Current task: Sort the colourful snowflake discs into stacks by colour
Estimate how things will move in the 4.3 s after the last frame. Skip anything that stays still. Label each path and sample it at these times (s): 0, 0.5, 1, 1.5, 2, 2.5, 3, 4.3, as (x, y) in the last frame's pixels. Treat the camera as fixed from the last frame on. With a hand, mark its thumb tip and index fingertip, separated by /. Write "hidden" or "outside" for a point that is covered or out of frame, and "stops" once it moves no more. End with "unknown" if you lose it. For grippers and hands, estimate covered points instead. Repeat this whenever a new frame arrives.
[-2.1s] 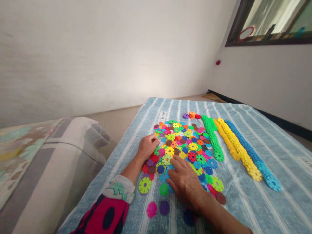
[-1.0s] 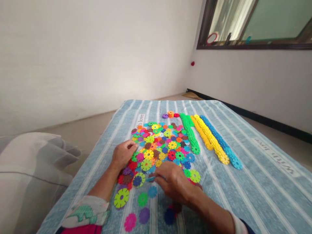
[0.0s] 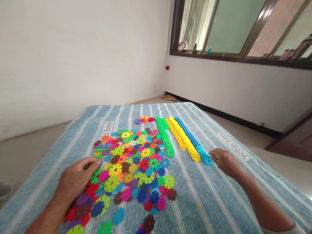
right hand: (213, 156)/(209, 157) (207, 164)/(206, 161) (153, 197)/(149, 196) (141, 221)/(142, 229) (135, 216)/(137, 224) (127, 222)/(130, 223) (128, 221)/(132, 217) (132, 221)/(131, 222)

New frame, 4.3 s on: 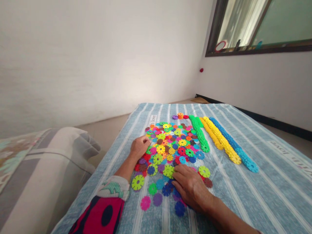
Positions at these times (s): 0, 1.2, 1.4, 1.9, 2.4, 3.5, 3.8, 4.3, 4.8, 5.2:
yellow snowflake disc: hidden hidden hidden hidden hidden (179, 148) (216, 147) (220, 146) stops
right hand: (173, 182)/(172, 183) (173, 181)/(175, 182) (173, 180)/(175, 182) (173, 181)/(175, 183) (183, 168)/(180, 168) (180, 153)/(178, 157) (216, 145)/(215, 151) (222, 144)/(223, 150) (223, 142)/(223, 148) (206, 147)/(207, 150)

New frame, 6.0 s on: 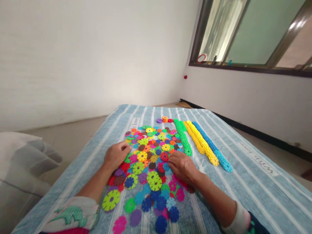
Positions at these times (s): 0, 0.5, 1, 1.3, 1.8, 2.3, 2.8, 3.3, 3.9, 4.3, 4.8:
yellow snowflake discs: hidden (165, 148) (166, 148) (156, 153) (142, 158) (142, 159) (188, 158) (210, 176) (215, 160) (214, 159) (216, 160)
right hand: (168, 162)/(170, 167) (166, 148)/(168, 149) (167, 149)/(168, 149) (158, 152)/(159, 153) (143, 158)/(146, 160) (143, 160)/(144, 158) (189, 159)/(191, 159) (211, 177)/(214, 183) (218, 163)/(218, 164) (218, 161)/(217, 161) (222, 160)/(218, 157)

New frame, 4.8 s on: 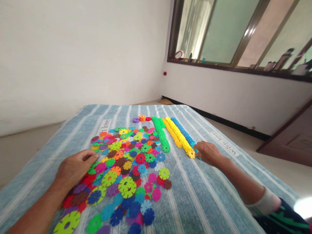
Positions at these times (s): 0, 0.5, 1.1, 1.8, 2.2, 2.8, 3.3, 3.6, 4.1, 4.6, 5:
left hand: (96, 155)/(96, 157) (96, 155)/(96, 157) (97, 158)/(97, 160) stops
right hand: (197, 154)/(195, 151) (196, 155)/(194, 153) (169, 165)/(168, 164) (159, 168)/(159, 169) (159, 168)/(158, 169) (153, 160)/(153, 160) (146, 155)/(148, 154) (148, 153)/(151, 157) (147, 166)/(148, 163) (149, 167)/(148, 166) (151, 165)/(150, 166)

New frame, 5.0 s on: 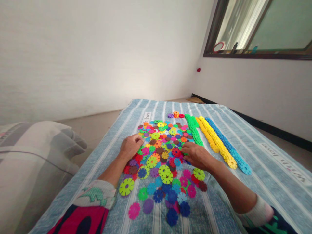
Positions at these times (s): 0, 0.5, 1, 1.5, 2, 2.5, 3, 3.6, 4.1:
green snowflake disc: (185, 154) (184, 154) (185, 153) (185, 152) (189, 153) (189, 154) (189, 154) (189, 152) (192, 152)
right hand: (184, 157)/(183, 157) (184, 154)/(183, 157) (185, 154)/(183, 157) (185, 154)/(183, 154) (195, 153)/(187, 149) (195, 155)/(184, 151) (194, 156)/(186, 151) (192, 154)/(188, 150) (192, 153)/(192, 152)

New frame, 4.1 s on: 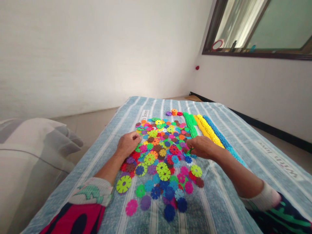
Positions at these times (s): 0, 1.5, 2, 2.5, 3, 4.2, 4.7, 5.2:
green snowflake disc: (189, 150) (231, 156) (234, 157) (235, 160) (231, 160) (209, 152) (199, 146) (199, 147)
right hand: (190, 151)/(190, 150) (236, 157)/(236, 157) (239, 159)/(239, 157) (240, 162)/(239, 160) (237, 162)/(236, 160) (212, 154)/(214, 153) (202, 148)/(201, 146) (201, 147)/(199, 142)

